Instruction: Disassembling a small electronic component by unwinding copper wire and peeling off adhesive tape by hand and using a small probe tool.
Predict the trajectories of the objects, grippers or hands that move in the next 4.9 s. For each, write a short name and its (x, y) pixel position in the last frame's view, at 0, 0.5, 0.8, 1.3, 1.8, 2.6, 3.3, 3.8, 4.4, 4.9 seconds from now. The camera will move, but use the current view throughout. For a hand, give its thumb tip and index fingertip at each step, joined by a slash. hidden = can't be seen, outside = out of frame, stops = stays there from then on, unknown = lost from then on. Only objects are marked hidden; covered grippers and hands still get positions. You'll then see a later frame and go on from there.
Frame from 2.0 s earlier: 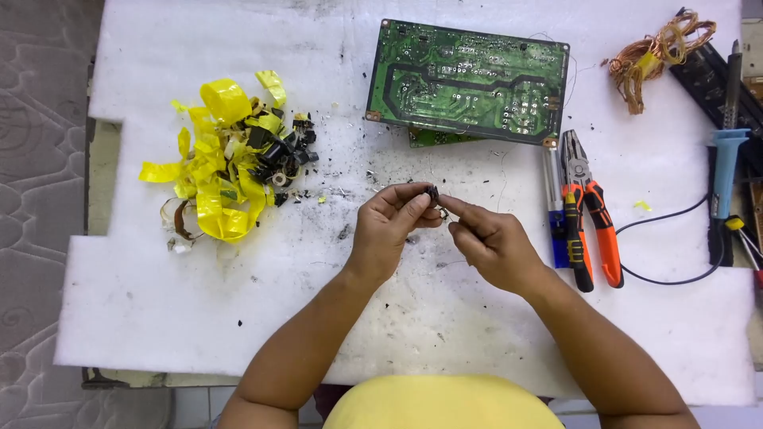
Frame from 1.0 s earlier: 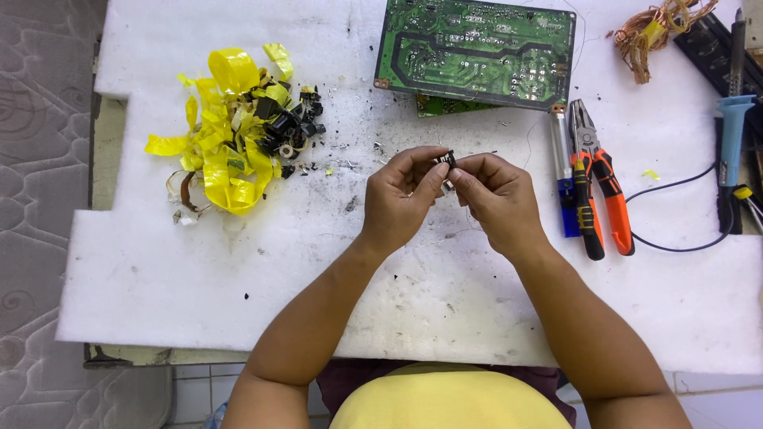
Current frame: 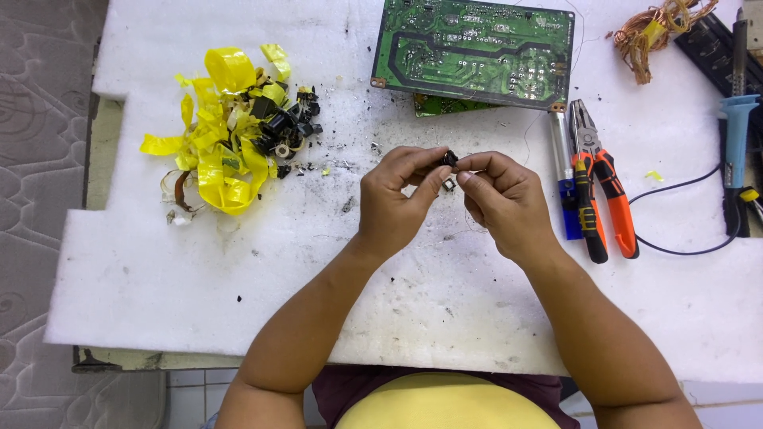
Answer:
small black plastic bobbin: (449, 158) (445, 157) (444, 158) (438, 151) (436, 156) (435, 153) (449, 160) (444, 161) (439, 151) (442, 160)
left hand: (444, 169)/(444, 148) (436, 163)/(435, 154) (431, 160)/(436, 152) (434, 158)/(432, 143) (427, 158)/(427, 146) (426, 160)/(431, 146) (440, 167)/(444, 152) (430, 156)/(431, 144) (429, 156)/(434, 147) (429, 159)/(439, 151)
right hand: (463, 176)/(454, 167) (459, 177)/(449, 163) (461, 177)/(449, 161) (457, 177)/(445, 152) (461, 182)/(444, 157) (454, 183)/(455, 147) (460, 177)/(451, 156) (461, 182)/(448, 169) (460, 191)/(445, 165) (451, 186)/(450, 161)

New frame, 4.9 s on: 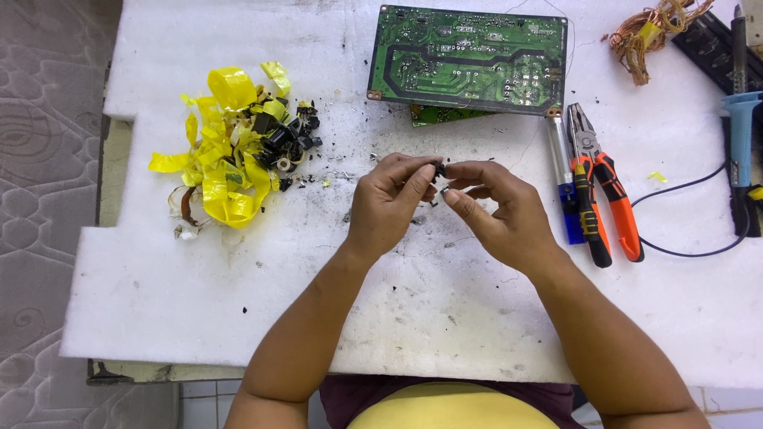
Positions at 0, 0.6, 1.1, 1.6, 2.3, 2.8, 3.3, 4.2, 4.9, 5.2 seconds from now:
thin copper wire strand: hidden (491, 276) (492, 275) (487, 287) (489, 275) (489, 277) (488, 279) (491, 275) (480, 274) (472, 230)
left hand: (426, 168)/(435, 160) (438, 177)/(440, 158) (436, 174)/(437, 159) (438, 174)/(437, 157) (432, 172)/(433, 165) (435, 171)/(443, 170) (440, 178)/(436, 157) (432, 171)/(439, 164) (426, 168)/(433, 161) (444, 180)/(441, 149)
right hand: (448, 194)/(447, 169) (457, 190)/(449, 183) (456, 190)/(448, 169) (449, 195)/(442, 180) (453, 187)/(454, 170) (455, 184)/(454, 173) (452, 186)/(448, 174) (454, 185)/(449, 168) (451, 185)/(445, 172) (459, 179)/(454, 164)

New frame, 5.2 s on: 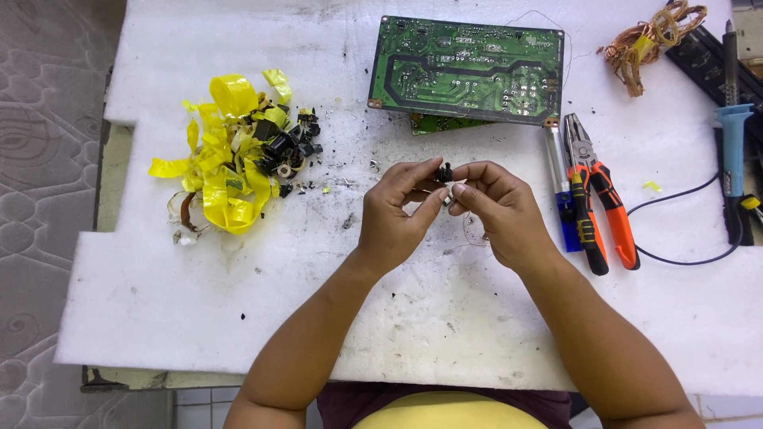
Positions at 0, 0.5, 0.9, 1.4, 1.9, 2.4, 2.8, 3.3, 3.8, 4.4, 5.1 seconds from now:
small black plastic bobbin: (445, 173) (441, 173) (436, 169) (431, 177) (445, 179) (444, 178) (436, 175) (436, 182) (428, 171) (451, 194) (443, 190)
thin copper wire strand: (471, 238) (481, 288) (480, 295) (473, 291) (474, 279) (456, 286) (370, 272) (471, 297) (451, 296) (455, 299) (430, 306)
left hand: (444, 189)/(440, 158) (430, 179)/(435, 164) (424, 172)/(433, 165) (417, 168)/(429, 180) (432, 177)/(434, 185) (436, 182)/(441, 166) (426, 179)/(429, 166) (431, 188)/(433, 172) (418, 180)/(421, 166) (446, 197)/(447, 182) (435, 193)/(436, 178)
right hand: (458, 188)/(453, 173) (451, 196)/(446, 176) (451, 194)/(443, 175) (456, 196)/(440, 170) (452, 190)/(449, 179) (449, 191)/(445, 185) (448, 186)/(449, 182) (456, 187)/(454, 187) (452, 203)/(448, 200) (456, 191)/(452, 187) (453, 184)/(452, 182)

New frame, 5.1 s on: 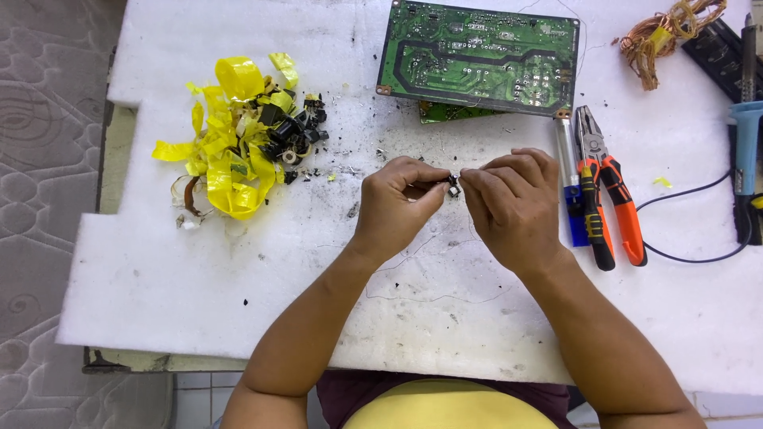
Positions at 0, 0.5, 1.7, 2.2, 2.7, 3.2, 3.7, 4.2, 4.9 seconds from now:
small black plastic bobbin: (452, 181) (432, 156) (451, 189) (438, 165) (460, 195) (423, 155) (454, 184) (452, 192) (325, 149)
thin copper wire strand: (435, 298) (428, 302) (421, 259) (474, 309) (483, 287) (456, 279) (463, 228) (404, 127) (444, 175)
left hand: (444, 185)/(445, 169) (423, 164)/(425, 150) (442, 191)/(447, 179) (427, 171)/(429, 159) (453, 199)/(455, 187) (414, 160)/(415, 149) (447, 190)/(449, 176) (448, 195)/(446, 185) (329, 160)/(311, 157)
right hand: (462, 176)/(462, 174) (453, 186)/(450, 187) (459, 182)/(457, 183) (461, 173)/(459, 176) (485, 158)/(487, 159) (468, 172)/(466, 178) (461, 178)/(463, 177) (454, 175)/(461, 177) (507, 168)/(551, 128)

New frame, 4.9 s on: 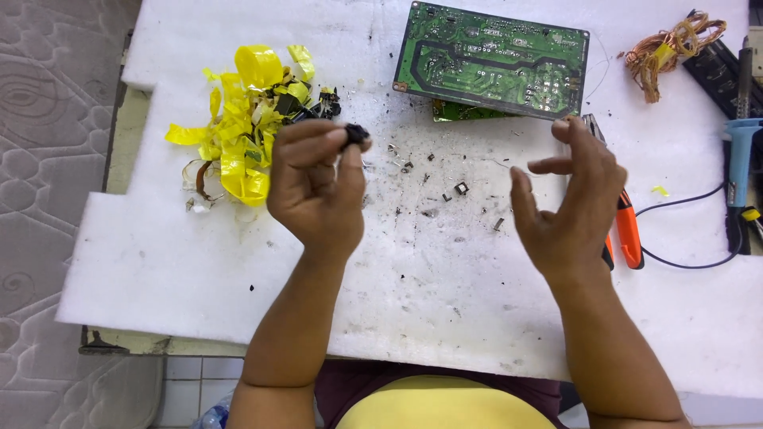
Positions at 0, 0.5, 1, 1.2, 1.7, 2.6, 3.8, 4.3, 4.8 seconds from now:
small black plastic bobbin: (354, 135) (339, 102) (444, 152) (461, 162) (465, 168) (461, 177) (452, 159) (466, 192) (468, 204)
thin copper wire strand: (477, 161) (464, 120) (569, 132) (654, 142) stops
left hand: (356, 146)/(341, 141) (339, 113)/(327, 103) (438, 159)/(441, 150) (455, 173)/(455, 161) (456, 174)/(455, 165) (452, 181)/(453, 169) (445, 165)/(447, 160) (456, 194)/(460, 184) (459, 203)/(467, 193)
right hand: (520, 167)/(568, 128) (588, 136)/(630, 106) (627, 179)/(622, 150) (533, 181)/(530, 162) (467, 184)/(467, 183) (483, 176)/(480, 176) (457, 198)/(457, 198) (480, 174)/(473, 146) (465, 188)/(457, 187)

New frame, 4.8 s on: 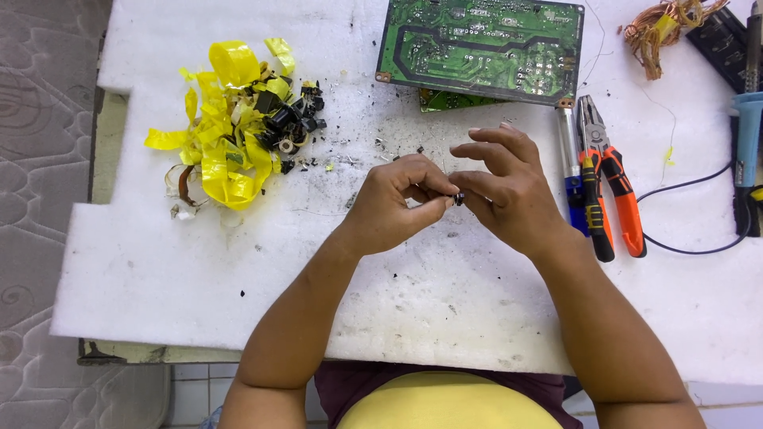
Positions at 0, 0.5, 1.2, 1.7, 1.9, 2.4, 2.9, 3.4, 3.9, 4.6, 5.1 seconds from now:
small black plastic bobbin: (458, 198) (438, 169) (449, 188) (418, 144) (427, 156) (449, 170) (451, 183) (430, 153) (451, 182) (334, 129) (334, 129)
thin copper wire strand: hidden hidden (463, 172) (435, 168) (470, 239) (473, 239) (476, 240) (478, 272) (492, 236) (472, 228) (474, 243)
left hand: (447, 198)/(455, 187) (430, 172)/(436, 168) (440, 192)/(443, 184) (412, 149)/(410, 143) (417, 159)/(420, 150) (440, 173)/(440, 161) (442, 187)/(443, 179) (423, 161)/(423, 155) (439, 188)/(447, 178) (281, 129)/(278, 130) (293, 215)/(294, 209)
right hand: (455, 180)/(446, 180) (446, 179)/(451, 185) (472, 152)/(474, 155) (452, 182)/(456, 187) (469, 168)/(467, 164) (458, 182)/(455, 162) (459, 166)/(456, 166) (451, 184)/(447, 184) (498, 135)/(499, 136) (472, 167)/(468, 162) (460, 171)/(458, 164)

